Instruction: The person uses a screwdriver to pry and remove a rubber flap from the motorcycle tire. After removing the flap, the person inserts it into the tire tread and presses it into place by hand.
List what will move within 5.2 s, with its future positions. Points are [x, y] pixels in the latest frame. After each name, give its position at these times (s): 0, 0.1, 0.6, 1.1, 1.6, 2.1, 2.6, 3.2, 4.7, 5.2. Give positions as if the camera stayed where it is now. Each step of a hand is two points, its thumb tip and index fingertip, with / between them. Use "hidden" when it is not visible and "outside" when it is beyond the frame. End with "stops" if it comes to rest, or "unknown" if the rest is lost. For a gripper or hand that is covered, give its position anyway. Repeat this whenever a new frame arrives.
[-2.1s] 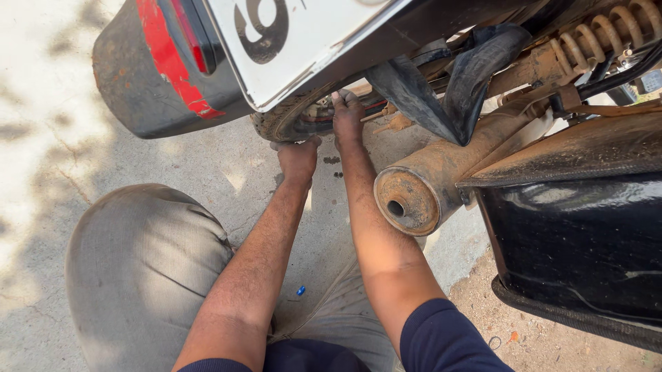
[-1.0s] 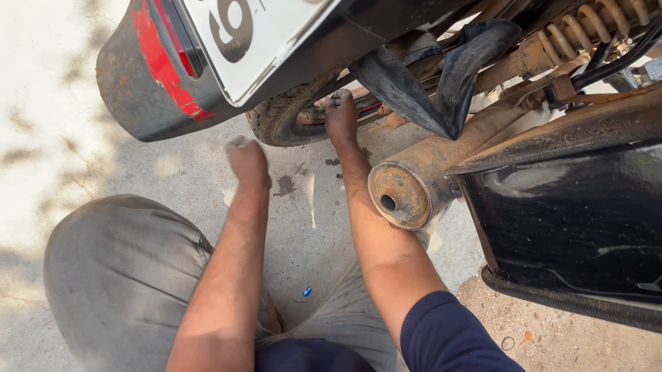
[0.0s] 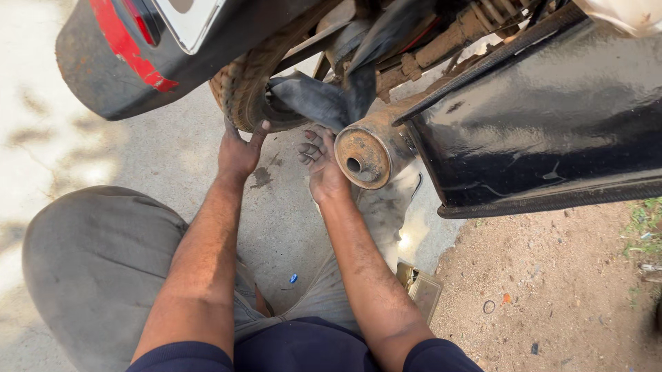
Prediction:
black rubber inner tube: [341, 98] [334, 102] [345, 67] [380, 82] stops
motorcycle wheel with treaded tire: [259, 77] [256, 77] [264, 84] [262, 102] [251, 95] [249, 94] [250, 95] [252, 103] [255, 92] [264, 76]
left hand: [271, 125]/[230, 106] [277, 129]/[237, 104] [277, 103]/[232, 83] [285, 141]/[238, 144] [280, 104]/[262, 114] [284, 111]/[272, 137] [284, 113]/[258, 122] [283, 113]/[256, 125] [207, 123]/[214, 125] [286, 76]/[242, 60]
right hand: [329, 134]/[318, 130] [318, 136]/[316, 128] [307, 118]/[312, 102] [302, 117]/[300, 104] [302, 125]/[293, 108] [308, 131]/[297, 116] [292, 69]/[294, 74] [291, 80]/[292, 82] [299, 90]/[303, 82] [364, 89]/[351, 71]

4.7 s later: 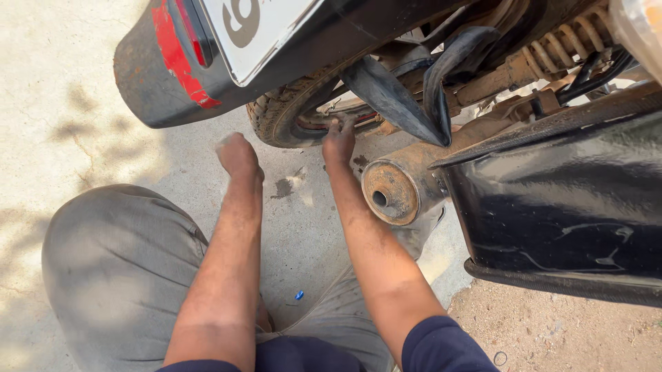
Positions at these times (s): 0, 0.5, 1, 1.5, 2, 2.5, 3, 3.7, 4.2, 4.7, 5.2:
black rubber inner tube: [416, 118] [416, 118] [337, 114] [372, 106] [352, 114] [347, 123] [392, 86] [392, 95] [397, 93] [378, 97] [381, 108]
motorcycle wheel with treaded tire: [292, 107] [305, 98] [289, 103] [289, 103] [289, 103] [289, 103] [289, 103] [289, 96] [289, 100] [295, 104] [292, 104]
left hand: [241, 129]/[247, 132] [324, 97]/[284, 76] [299, 166]/[282, 163] [302, 183]/[289, 179] [287, 215]/[282, 186] [281, 192]/[267, 150] [313, 181]/[314, 160] [321, 146]/[319, 122] [325, 166]/[315, 141] [333, 175]/[327, 140] [328, 171]/[327, 141]
right hand: [334, 109]/[338, 102] [401, 119]/[388, 98] [356, 120]/[365, 112] [354, 143]/[350, 129] [351, 144]/[344, 131] [355, 146]/[349, 133] [380, 86]/[387, 71] [363, 85]/[365, 72] [365, 82]/[363, 68] [329, 86]/[306, 81] [319, 152]/[330, 131]

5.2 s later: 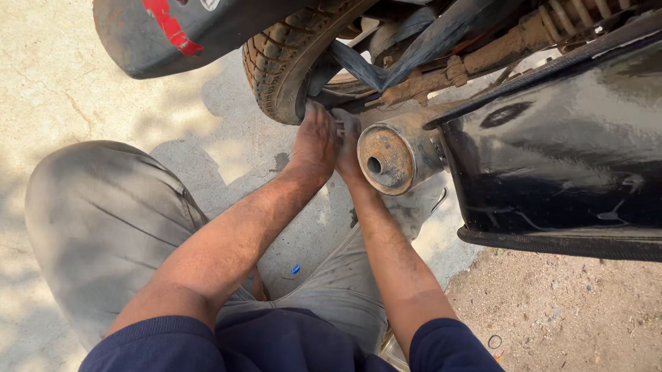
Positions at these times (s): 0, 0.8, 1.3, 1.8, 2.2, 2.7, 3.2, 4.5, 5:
black rubber inner tube: [385, 74] [394, 69] [411, 73] [406, 72] [372, 90] [353, 59] [333, 60] [338, 38] [339, 32]
left hand: [330, 145]/[330, 114] [331, 132]/[331, 106] [327, 133]/[328, 112] [329, 132]/[327, 117] [339, 136]/[338, 108] [307, 140]/[309, 120] [294, 135]/[304, 109] [319, 139]/[319, 108] [317, 133]/[320, 105]
right hand: [321, 125]/[333, 103] [310, 122]/[310, 111] [332, 113]/[336, 103] [328, 119]/[333, 101] [348, 106]/[350, 99] [334, 84]/[356, 65] [301, 115]/[313, 94] [346, 50]/[329, 42] [316, 67]/[300, 65]

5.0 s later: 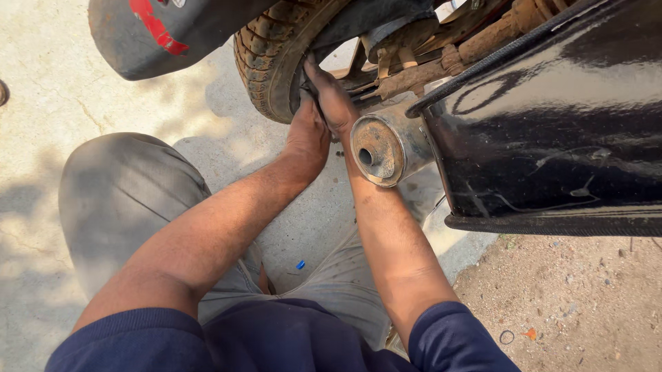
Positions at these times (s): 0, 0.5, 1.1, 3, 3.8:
black rubber inner tube: [336, 29] [340, 53] [399, 26] [320, 79] [310, 66]
motorcycle wheel with treaded tire: [279, 57] [295, 69] [303, 78] [290, 65] [284, 49]
left hand: [318, 130]/[320, 102] [307, 110]/[308, 98] [315, 112]/[322, 94] [304, 139]/[310, 111] [328, 111]/[324, 96]
right hand: [314, 64]/[299, 64] [345, 122]/[353, 93] [340, 122]/[347, 97] [341, 115]/[345, 95] [314, 121]/[322, 101]

